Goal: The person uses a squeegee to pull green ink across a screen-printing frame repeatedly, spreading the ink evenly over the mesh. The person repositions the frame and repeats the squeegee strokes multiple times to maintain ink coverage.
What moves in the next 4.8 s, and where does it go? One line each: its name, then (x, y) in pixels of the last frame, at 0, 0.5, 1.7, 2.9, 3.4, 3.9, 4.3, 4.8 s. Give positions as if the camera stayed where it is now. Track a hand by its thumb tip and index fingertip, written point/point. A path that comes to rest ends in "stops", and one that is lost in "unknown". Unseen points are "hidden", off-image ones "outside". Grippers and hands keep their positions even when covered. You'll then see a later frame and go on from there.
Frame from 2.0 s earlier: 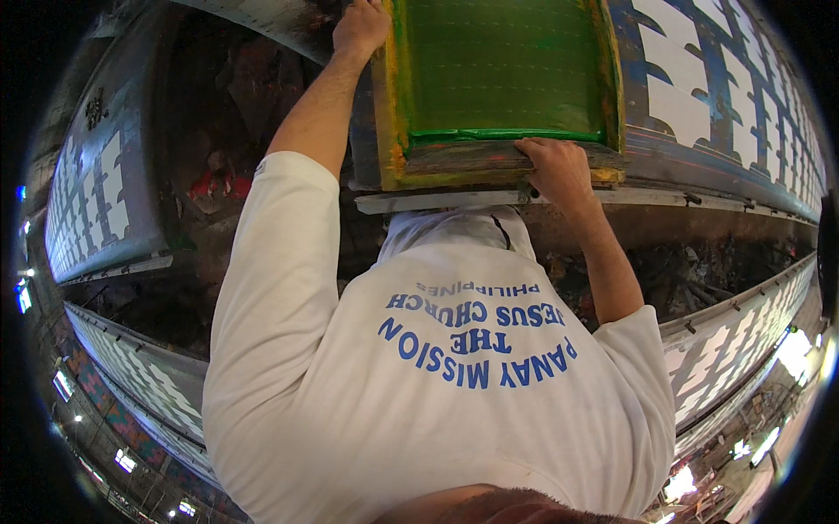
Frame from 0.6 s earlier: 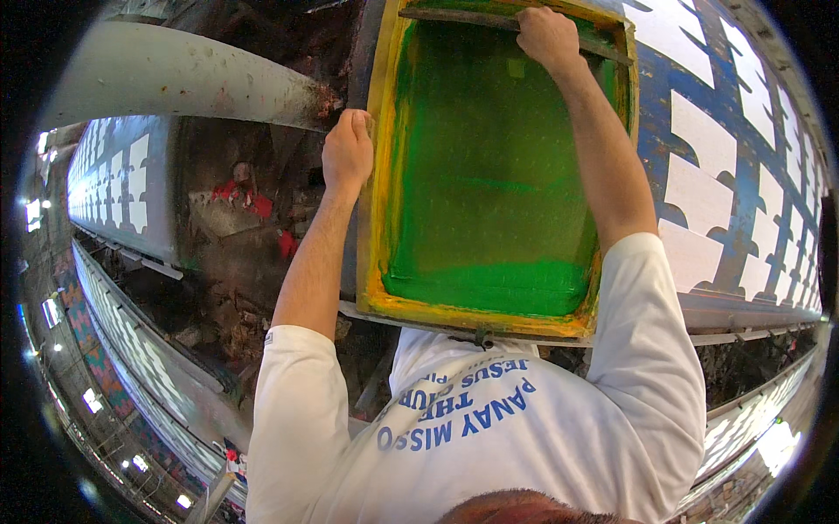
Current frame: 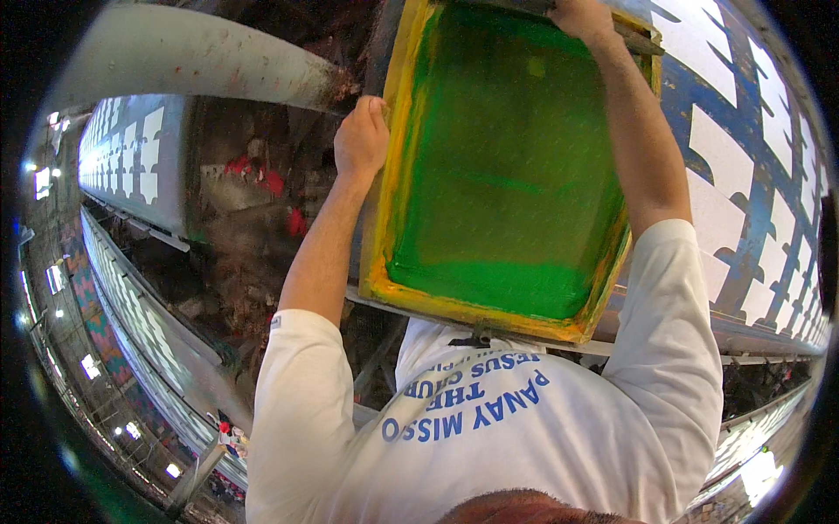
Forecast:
yellow screen-printing frame with green mesh: (509, 157) (510, 178) (514, 153) (523, 161) (639, 183) (695, 228) (692, 226) (681, 212)
dark paint-stained squeegee: (557, 13) (530, 140) (480, 308) (475, 305) (573, 318) (650, 333) (644, 328) (660, 341)
left hand: (377, 101)/(378, 105) (387, 92)/(386, 93) (391, 82)/(377, 74) (367, 92)/(358, 89) (481, 73)/(459, 64) (624, 144)/(603, 126) (620, 140)/(598, 124) (632, 143)/(612, 131)
right hand: (556, 14)/(562, 11) (548, 146)/(551, 141) (487, 329)/(486, 302) (593, 282)/(613, 258) (678, 294)/(692, 273) (714, 306)/(725, 290) (710, 301)/(723, 286) (656, 361)/(663, 339)

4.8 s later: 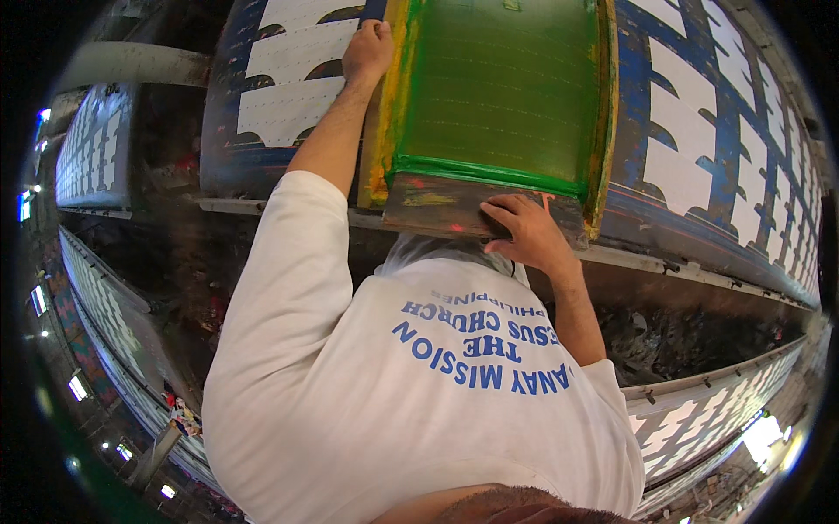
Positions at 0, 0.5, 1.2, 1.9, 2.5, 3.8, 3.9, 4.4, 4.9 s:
yellow screen-printing frame with green mesh: (498, 79) (501, 79) (496, 73) (495, 85) (495, 88) (498, 98) (498, 96) (505, 82) (510, 74)
dark paint-stained squeegee: (485, 210) (489, 201) (512, 37) outside outside (484, 204) (487, 209) (480, 211) (480, 217)
left hand: (385, 25)/(377, 27) (395, 24)/(389, 30) (378, 23)/(380, 39) (373, 31)/(370, 41) (373, 30)/(372, 39) (387, 21)/(376, 26) (384, 21)/(371, 25) (370, 25)/(356, 29) (359, 29)/(347, 34)
right hand: (493, 240)/(485, 204) (515, 221)/(492, 185) (525, 44)/(513, 32) outside outside (501, 213)/(492, 195) (497, 226)/(489, 202) (590, 189)/(604, 177) (586, 190)/(601, 169)

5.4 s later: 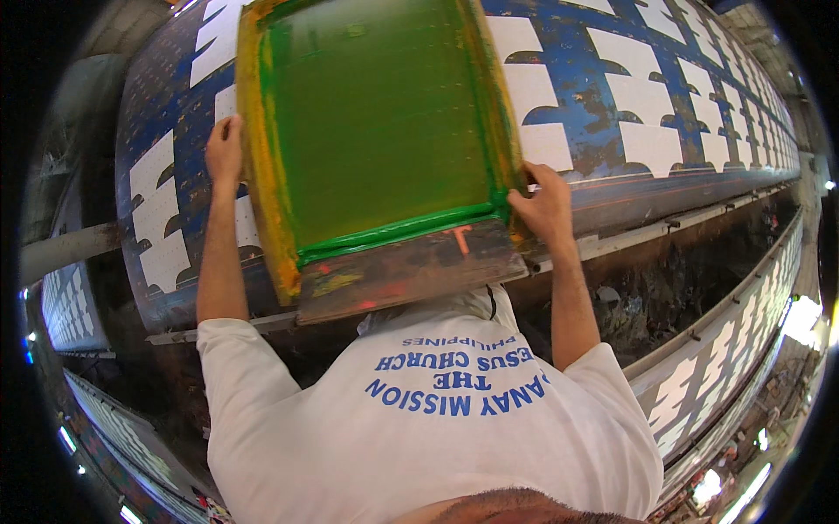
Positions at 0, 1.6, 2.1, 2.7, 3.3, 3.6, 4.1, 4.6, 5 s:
yellow screen-printing frame with green mesh: (380, 124) (477, 131) (477, 125) (468, 117) (471, 123) (478, 139) (479, 133) (476, 127) (464, 128)
dark paint-stained squeegee: (409, 270) (510, 244) (500, 172) (454, 15) (442, 5) (471, 75) (507, 225) (510, 232) (515, 251)
left hand: (235, 117)/(233, 120) (362, 98)/(348, 100) (357, 93)/(353, 96) (357, 101)/(347, 110) (341, 106)/(345, 111) (341, 104)/(343, 105) (345, 95)/(342, 95) (359, 96)/(339, 98) (345, 100)/(328, 103)
right hand: (514, 192)/(521, 165) (539, 253)/(518, 233) (517, 177)/(503, 162) (460, 19)/(457, 15) (451, 11)/(449, 4) (486, 80)/(478, 75) (528, 231)/(511, 210) (523, 239)/(514, 227) (537, 267)/(525, 238)

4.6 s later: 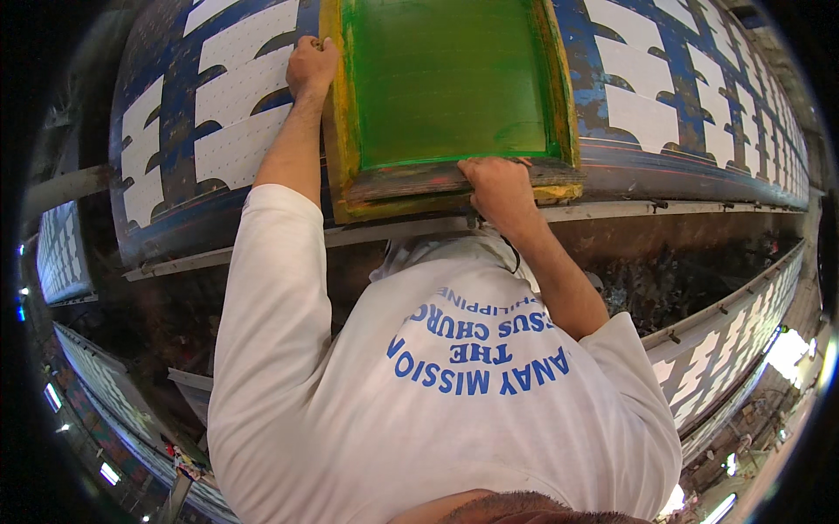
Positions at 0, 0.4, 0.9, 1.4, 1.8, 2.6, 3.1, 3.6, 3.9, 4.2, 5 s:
yellow screen-printing frame with green mesh: (448, 76) (439, 78) (446, 67) (451, 58) (566, 54) (622, 81) (603, 90) (618, 90) (619, 89) (620, 87) (614, 83)
dark paint-stained squeegee: (465, 179) (463, 199) (452, 203) (451, 210) (566, 187) (622, 194) (639, 192) (637, 180) (634, 147) (621, 58) (603, 6)
left hand: (329, 40)/(313, 43) (317, 44)/(303, 47) (314, 49)/(300, 53) (305, 50)/(292, 54) (423, 5)/(401, 6) (531, 31)/(508, 26) (533, 29)/(507, 24) (547, 25)/(526, 25) (546, 26)/(529, 28) (546, 30)/(532, 35) (545, 36)/(531, 40)
right hand: (479, 188)/(470, 174) (490, 219)/(480, 186) (548, 136)/(561, 119) (562, 135)/(571, 111) (646, 131)/(649, 116) (675, 151)/(679, 134) (650, 210)/(642, 183) (653, 190)/(647, 170) (649, 159)/(645, 142) (633, 65)/(630, 59) (612, 10)/(608, 6)

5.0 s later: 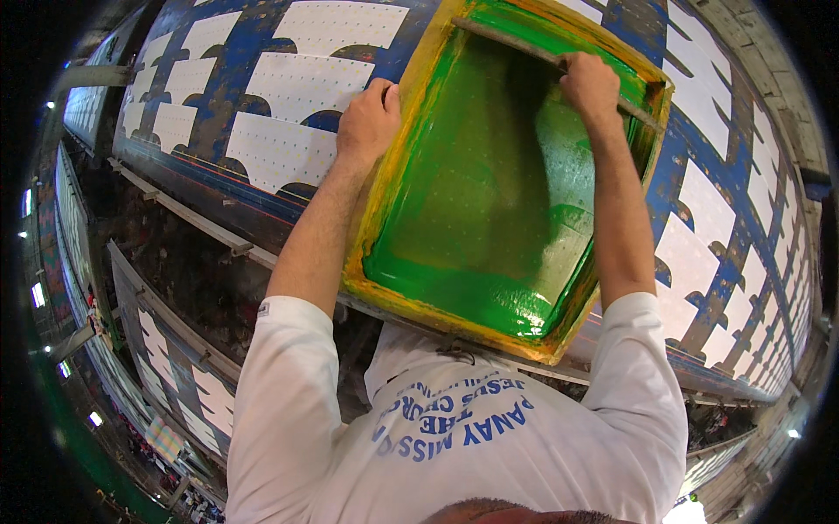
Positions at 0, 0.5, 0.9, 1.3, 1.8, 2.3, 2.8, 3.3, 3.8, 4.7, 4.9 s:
yellow screen-printing frame with green mesh: (498, 170) (499, 179) (502, 188) (508, 180) (506, 178) (503, 162) (515, 170) (570, 192) (673, 260) (645, 258) (649, 262)
dark paint-stained squeegee: (561, 65) (563, 51) (501, 215) (467, 288) (454, 311) (450, 312) (448, 315) (499, 334) (620, 367) (625, 376) (622, 373)
left hand: (395, 89)/(388, 91) (396, 87)/(390, 89) (406, 80)/(400, 79) (422, 83)/(407, 75) (413, 80)/(398, 71) (396, 80)/(383, 74) (390, 83)/(376, 76) (436, 77)/(418, 65) (621, 175)/(605, 154) (624, 186)/(607, 166) (626, 184)/(610, 162)
right hand: (566, 72)/(566, 66) (567, 61)/(569, 56) (517, 224)/(512, 216) (482, 306)/(475, 280) (453, 335)/(460, 303) (575, 308)/(595, 293) (568, 295)/(594, 272) (612, 308)/(636, 288) (679, 336)/(692, 321) (655, 369)/(662, 358) (619, 389)/(625, 369)

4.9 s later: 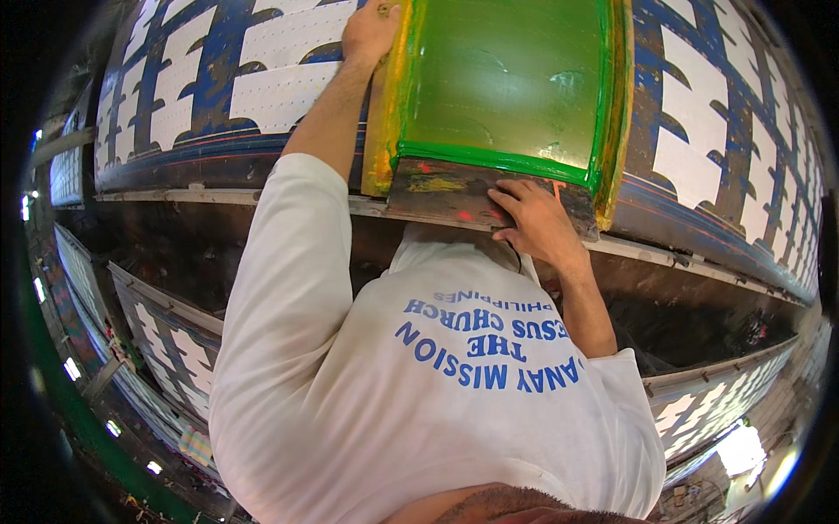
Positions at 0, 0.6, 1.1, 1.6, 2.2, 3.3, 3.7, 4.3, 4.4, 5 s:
yellow screen-printing frame with green mesh: (505, 76) (504, 74) (501, 65) (503, 65) (507, 85) (506, 61) (508, 63) (516, 58) (520, 56) (669, 113)
dark paint-stained squeegee: (492, 199) (506, 119) outside outside (518, 57) (489, 197) (492, 201) (479, 207) (478, 209) (640, 227)
left hand: (396, 8)/(381, 4) (392, 3)/(388, 9) (382, 8)/(379, 19) (377, 12)/(375, 22) (381, 4)/(378, 12) (396, 10)/(379, 8) (390, 11)/(374, 10) (371, 14)/(355, 12) (370, 12)/(354, 11) (566, 25)/(542, 14)
right hand: (508, 230)/(496, 194) (526, 142)/(513, 110) outside outside (535, 64)/(519, 50) (515, 228)/(509, 191) (608, 165)/(624, 147) (605, 170)/(620, 146) (611, 169)/(627, 145) (710, 202)/(718, 184)

